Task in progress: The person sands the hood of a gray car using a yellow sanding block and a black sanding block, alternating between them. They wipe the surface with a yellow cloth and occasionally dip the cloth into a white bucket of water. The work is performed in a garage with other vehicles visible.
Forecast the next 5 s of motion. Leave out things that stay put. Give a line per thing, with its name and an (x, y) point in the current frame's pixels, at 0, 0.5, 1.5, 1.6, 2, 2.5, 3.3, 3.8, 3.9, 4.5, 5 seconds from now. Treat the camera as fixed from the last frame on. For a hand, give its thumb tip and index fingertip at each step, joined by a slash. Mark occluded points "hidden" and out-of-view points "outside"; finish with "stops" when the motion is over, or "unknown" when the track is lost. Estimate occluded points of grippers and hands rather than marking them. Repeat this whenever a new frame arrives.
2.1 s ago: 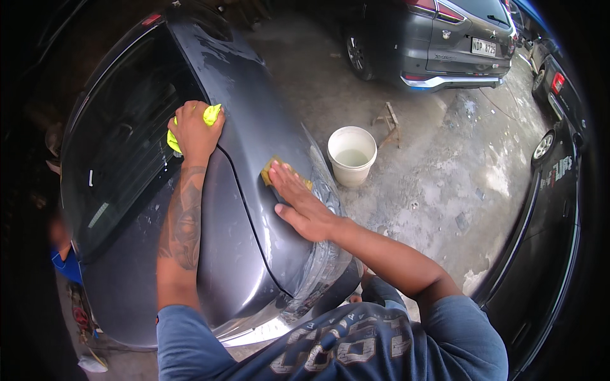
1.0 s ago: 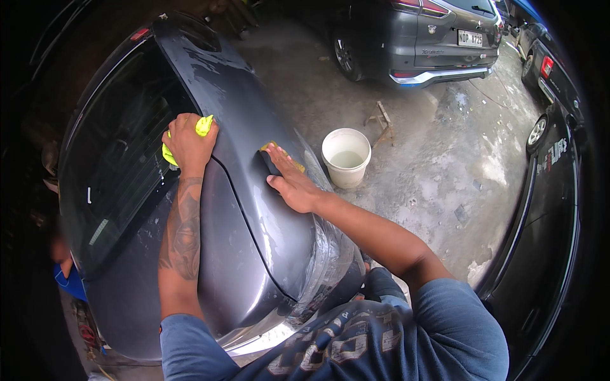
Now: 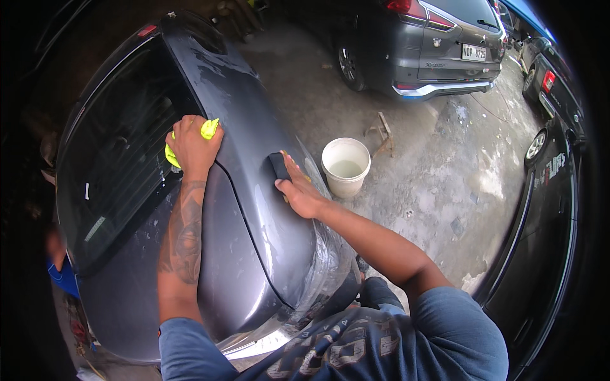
folded black and yellow sandpaper: (280, 169) (283, 190) (269, 162) (275, 192) (278, 224) (282, 186) (283, 209) (275, 204) (274, 203) (280, 205) (280, 177)
right hand: (279, 182)/(285, 152) (279, 211)/(285, 176) (275, 181)/(270, 158) (279, 230)/(272, 197) (293, 262)/(282, 225) (290, 215)/(285, 179) (294, 241)/(290, 197) (290, 204)/(280, 172) (286, 198)/(275, 171) (289, 225)/(291, 194) (285, 196)/(286, 170)

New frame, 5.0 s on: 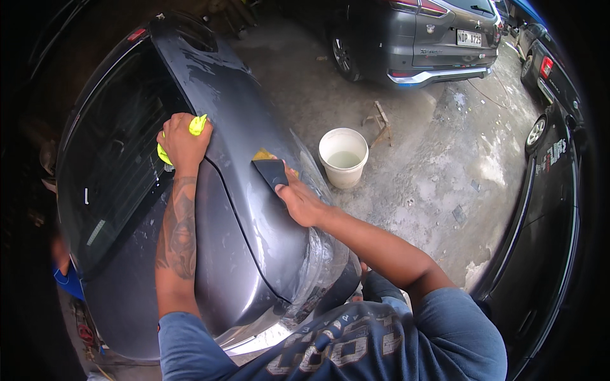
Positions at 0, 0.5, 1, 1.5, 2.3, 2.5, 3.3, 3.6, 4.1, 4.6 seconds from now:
folded black and yellow sandpaper: (272, 170) (273, 163) (267, 190) (286, 157) (340, 262) (340, 301) (372, 284) (371, 265) (310, 288) (307, 281)
left hand: (206, 122)/(193, 121) (205, 124)/(193, 122) (204, 125)/(192, 123) (211, 125)/(198, 123) (336, 294)/(335, 273) (327, 305)/(321, 300) (364, 292)/(361, 290) (342, 301)/(334, 287) (230, 185)/(221, 167) (228, 188)/(222, 172)
right hand: (277, 189)/(278, 163) (272, 179)/(280, 157) (268, 221)/(274, 185) (282, 171)/(294, 170) (359, 259)/(346, 231) (360, 295)/(348, 269) (367, 279)/(355, 274) (358, 266)/(356, 264) (297, 292)/(304, 288) (291, 282)/(300, 285)

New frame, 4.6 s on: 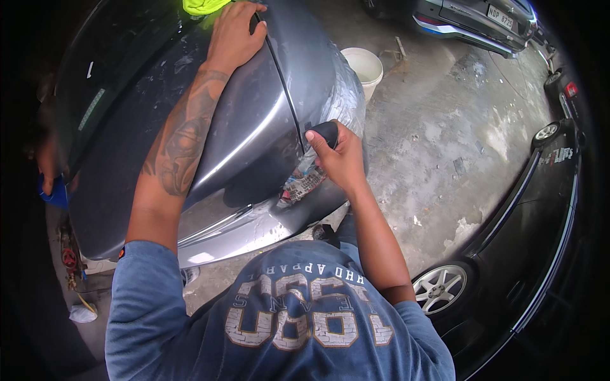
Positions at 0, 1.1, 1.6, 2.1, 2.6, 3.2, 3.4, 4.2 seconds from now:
right hand: (308, 131)/(316, 141) (304, 120)/(311, 129) (304, 122)/(312, 133) (309, 134)/(321, 145) (312, 139)/(328, 146) (314, 139)/(333, 142) (308, 141)/(328, 141) (318, 147)/(324, 137)

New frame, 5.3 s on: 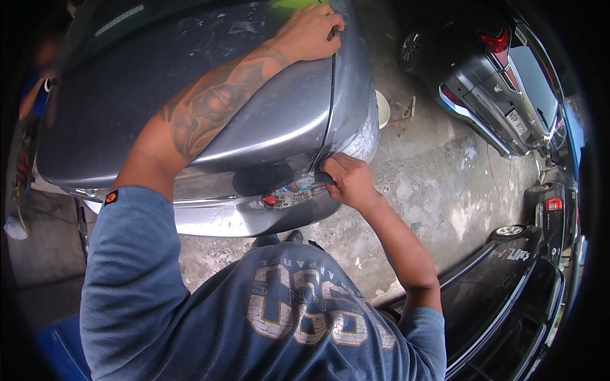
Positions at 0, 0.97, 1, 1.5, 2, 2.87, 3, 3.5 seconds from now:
neon yellow cloth: outside outside outside outside outside outside outside (319, 6)
folded black and yellow sandpaper: (325, 174) (335, 163) (330, 169) (343, 156) (338, 162) (349, 198) (364, 228) (364, 246)
left hand: (335, 35)/(337, 28) (334, 36)/(336, 28) (334, 36)/(336, 28) (334, 37)/(336, 28) (332, 37)/(335, 25) (322, 24)/(322, 1) (331, 8)/outside (328, 9)/outside
right hand: (332, 178)/(325, 168) (335, 172)/(332, 160) (334, 173)/(331, 161) (340, 163)/(342, 150) (339, 169)/(339, 155) (337, 196)/(345, 200) (358, 221)/(360, 230) (359, 239)/(358, 246)

